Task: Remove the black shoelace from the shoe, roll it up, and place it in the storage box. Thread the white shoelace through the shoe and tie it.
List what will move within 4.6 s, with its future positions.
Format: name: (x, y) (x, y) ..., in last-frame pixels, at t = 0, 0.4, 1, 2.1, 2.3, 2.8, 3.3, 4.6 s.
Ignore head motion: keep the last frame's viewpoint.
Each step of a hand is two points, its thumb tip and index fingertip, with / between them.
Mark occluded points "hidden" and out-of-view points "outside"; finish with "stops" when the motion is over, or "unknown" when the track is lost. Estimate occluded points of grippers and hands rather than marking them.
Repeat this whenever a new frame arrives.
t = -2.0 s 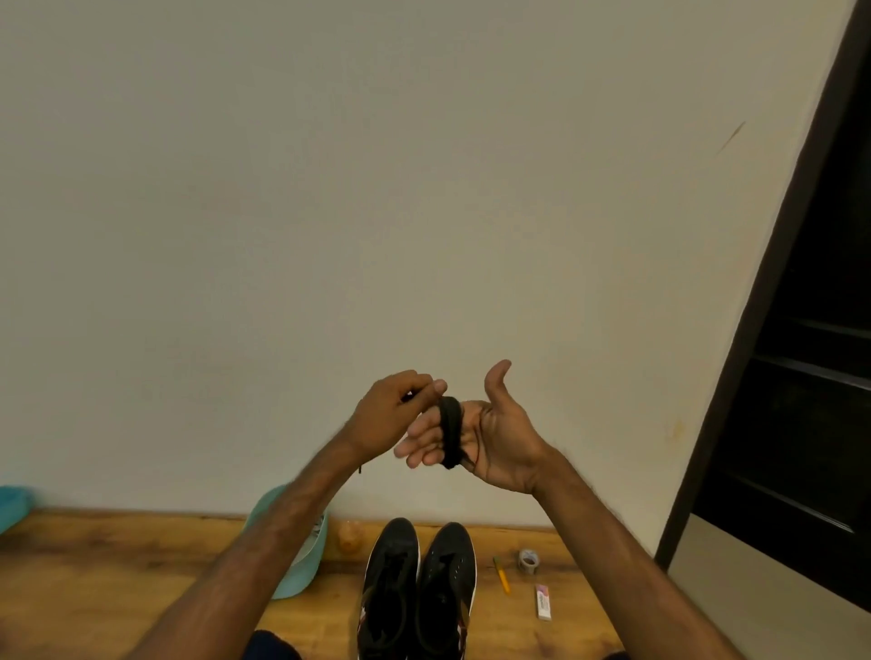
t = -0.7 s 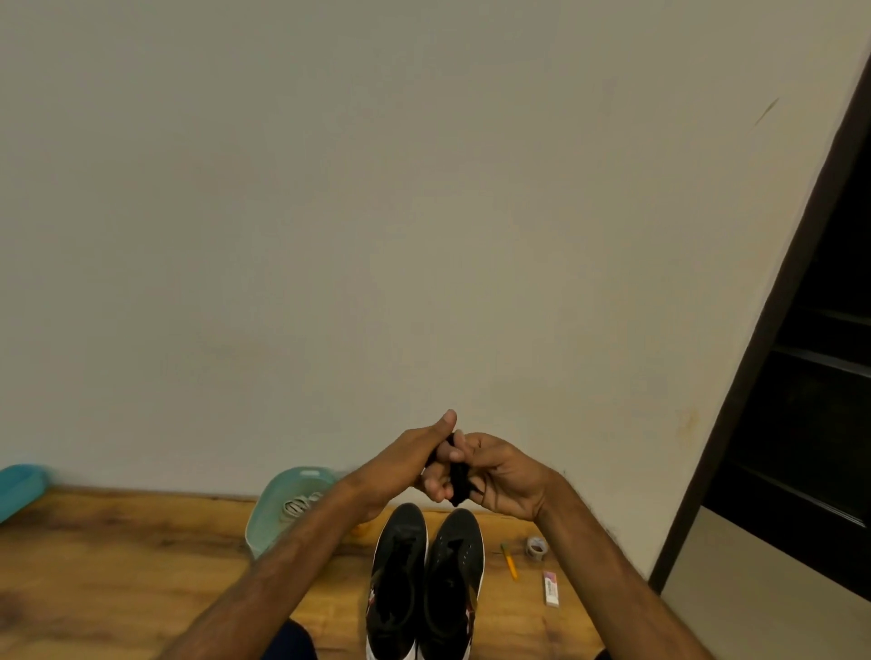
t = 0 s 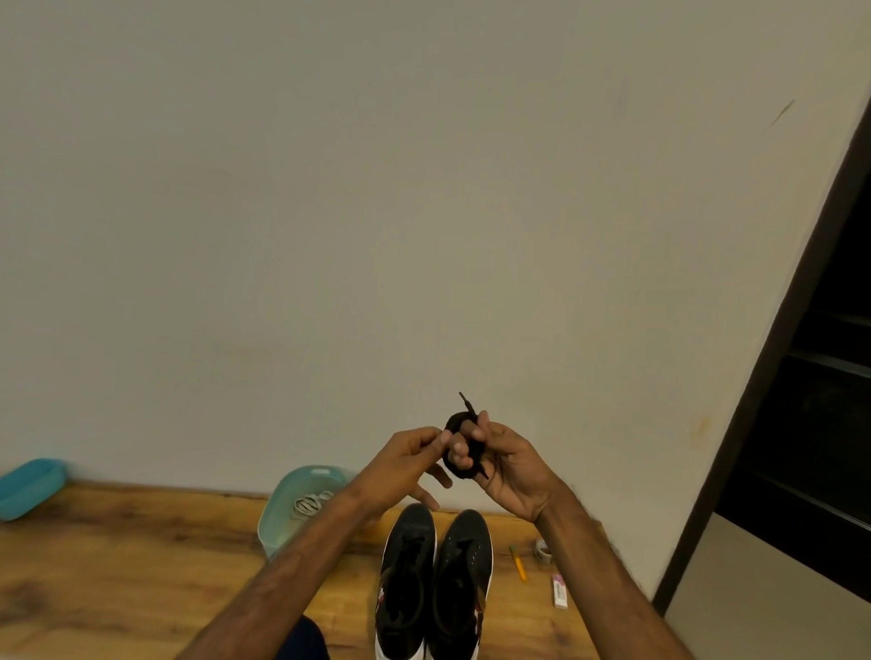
black shoelace: (464, 444) (455, 456) (433, 481) (401, 546) (385, 535) (316, 501) (304, 550) hidden
left hand: (449, 437)/(457, 453) (429, 446)/(438, 467) (426, 470)/(434, 473) (402, 547)/(401, 567) (377, 548)/(375, 564) (308, 512)/(314, 516) (301, 560)/(300, 559) (356, 493)/(360, 493)
right hand: (475, 413)/(468, 437) (465, 430)/(451, 450) (446, 450)/(428, 474) (411, 534)/(401, 541) (402, 535)/(390, 538) (319, 506)/(315, 495) (316, 541)/(313, 536) (377, 515)/(371, 507)

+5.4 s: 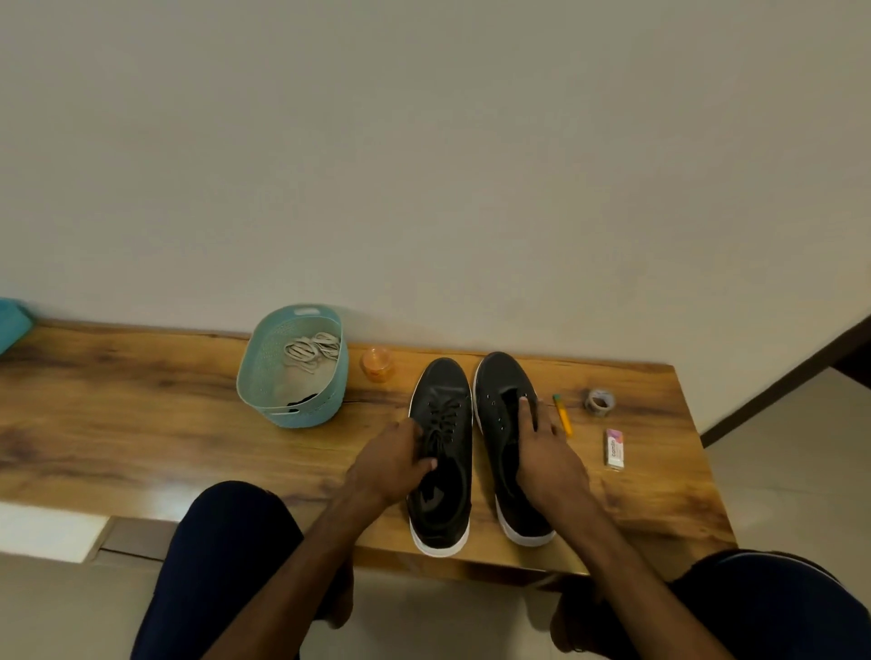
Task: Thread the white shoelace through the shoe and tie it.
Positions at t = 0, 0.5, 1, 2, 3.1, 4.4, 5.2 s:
black shoelace: (441, 419) (429, 426) (418, 415) (437, 424) (450, 418) (443, 421) (448, 429)
left hand: (432, 457)/(425, 438) (412, 415)/(417, 422) (377, 365)/(387, 386) (430, 465)/(417, 449) (436, 432)/(438, 420) (316, 380)/(283, 383) (445, 441)/(445, 426)
right hand: (524, 453)/(521, 390) (428, 453)/(455, 441) (448, 441)/(449, 442) (441, 428)/(450, 422) (500, 388)/(505, 384) (622, 339)/(598, 361) (448, 440)/(450, 438)

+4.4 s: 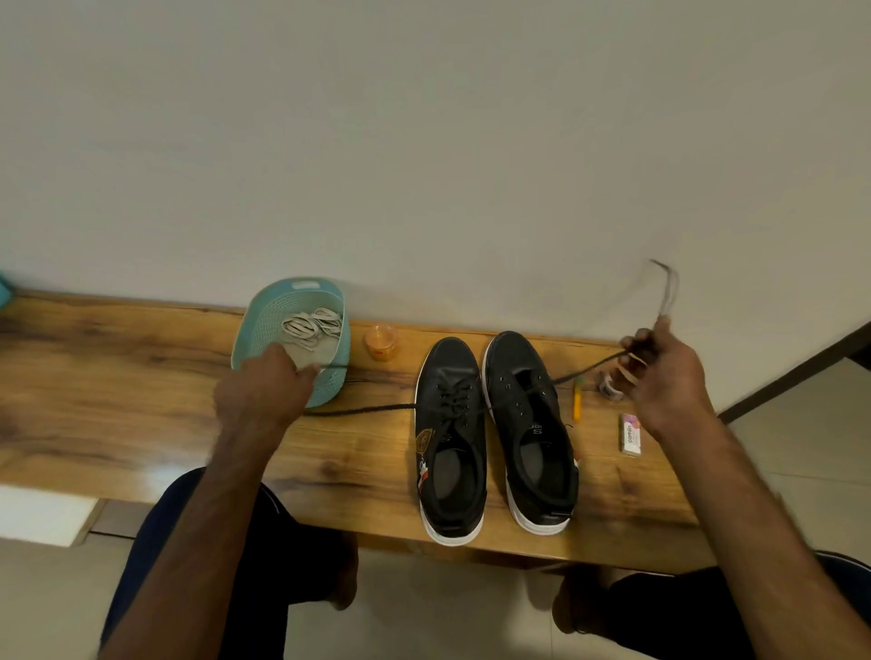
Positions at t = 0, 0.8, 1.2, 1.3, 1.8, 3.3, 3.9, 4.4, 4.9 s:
black shoelace: (450, 403) (455, 411) (459, 400) (462, 399) (496, 402) (458, 402) (450, 399) (446, 396) (460, 395)
left hand: (317, 358)/(282, 361) (455, 424)/(455, 409) (451, 422)/(452, 406) (448, 420)/(450, 405) (451, 407)/(450, 407) (458, 417)/(449, 395) (422, 402)/(432, 387) (409, 370)/(402, 374) (454, 401)/(448, 397)
right hand: (651, 318)/(624, 342) (459, 423)/(461, 421) (471, 401)/(469, 416) (483, 370)/(483, 405) (605, 326)/(590, 339) (464, 422)/(478, 429) (469, 420)/(479, 419) (467, 419)/(477, 419) (463, 434)/(465, 408)

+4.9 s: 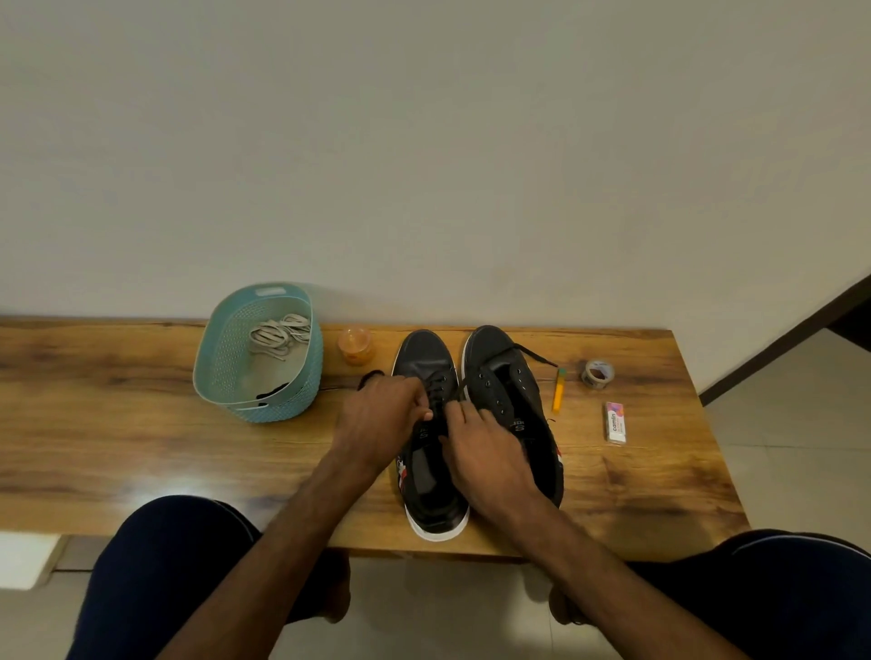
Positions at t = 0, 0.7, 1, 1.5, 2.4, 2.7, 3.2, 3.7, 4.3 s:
black shoelace: (435, 396) (432, 398) (421, 397) (429, 403) (414, 401) (412, 403) (435, 406) (440, 402) (440, 400)
left hand: (429, 403)/(424, 399) (427, 409)/(427, 392) (406, 392)/(395, 391) (420, 405)/(417, 393) (389, 394)/(388, 384) (378, 413)/(380, 396) (434, 417)/(426, 405) (444, 413)/(436, 404) (419, 395)/(417, 392)
right hand: (440, 437)/(441, 409) (451, 440)/(450, 422) (448, 446)/(448, 396) (452, 427)/(458, 386) (454, 424)/(460, 387) (451, 428)/(462, 389) (440, 428)/(446, 401) (454, 408)/(455, 411) (446, 414)/(446, 385)

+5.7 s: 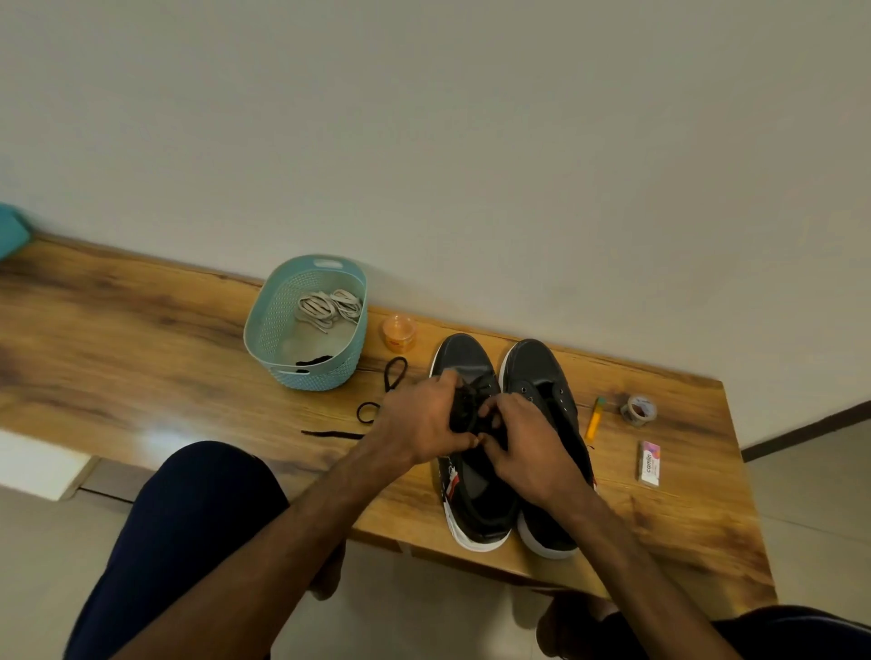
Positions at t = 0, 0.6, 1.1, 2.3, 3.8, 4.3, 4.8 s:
left hand: (480, 432)/(461, 379) (457, 461)/(423, 467) (461, 467)/(437, 458) (463, 459)/(413, 419) (463, 455)/(418, 408) (458, 446)/(439, 414) (478, 406)/(482, 387)
right hand: (481, 435)/(478, 419) (480, 427)/(485, 432) (499, 416)/(510, 426) (498, 411)/(501, 414) (554, 388)/(552, 392) (474, 435)/(496, 424) (482, 451)/(489, 432)

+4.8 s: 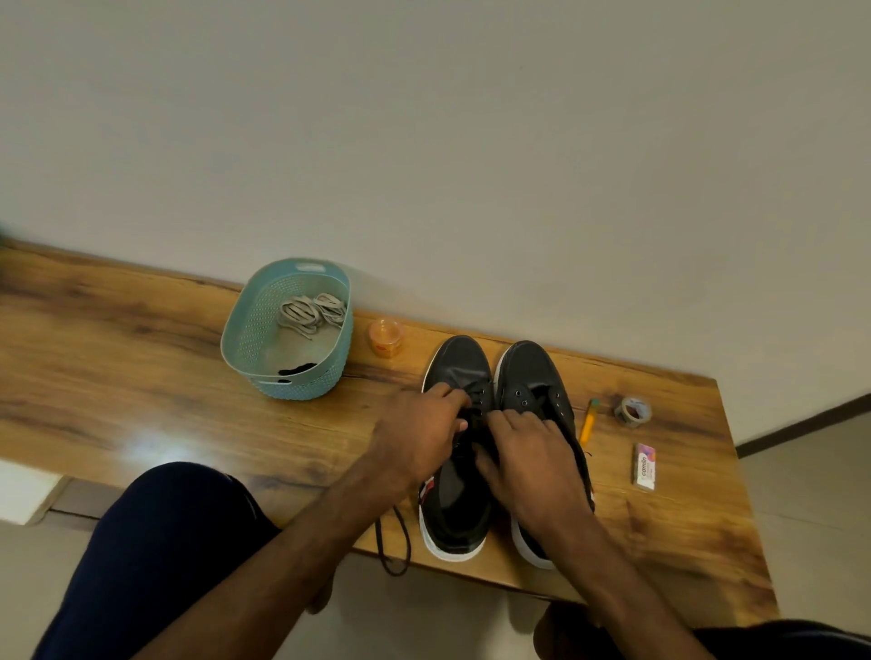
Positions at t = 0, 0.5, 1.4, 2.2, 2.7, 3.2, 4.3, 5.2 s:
black shoelace: (471, 407) (451, 408) (463, 412) (456, 409) (457, 409) (456, 408) (389, 432) (443, 417)
left hand: (467, 414)/(471, 393) (423, 396)/(425, 390) (454, 403)/(463, 387) (439, 402)/(442, 401) (443, 407)/(449, 402) (439, 409)/(446, 394) (359, 378)/(346, 370) (462, 453)/(430, 450)
right hand: (472, 461)/(479, 441) (491, 457)/(485, 437) (478, 449)/(488, 403) (480, 451)/(487, 404) (480, 449)/(487, 402) (479, 449)/(489, 397) (473, 447)/(488, 400) (462, 431)/(458, 430)

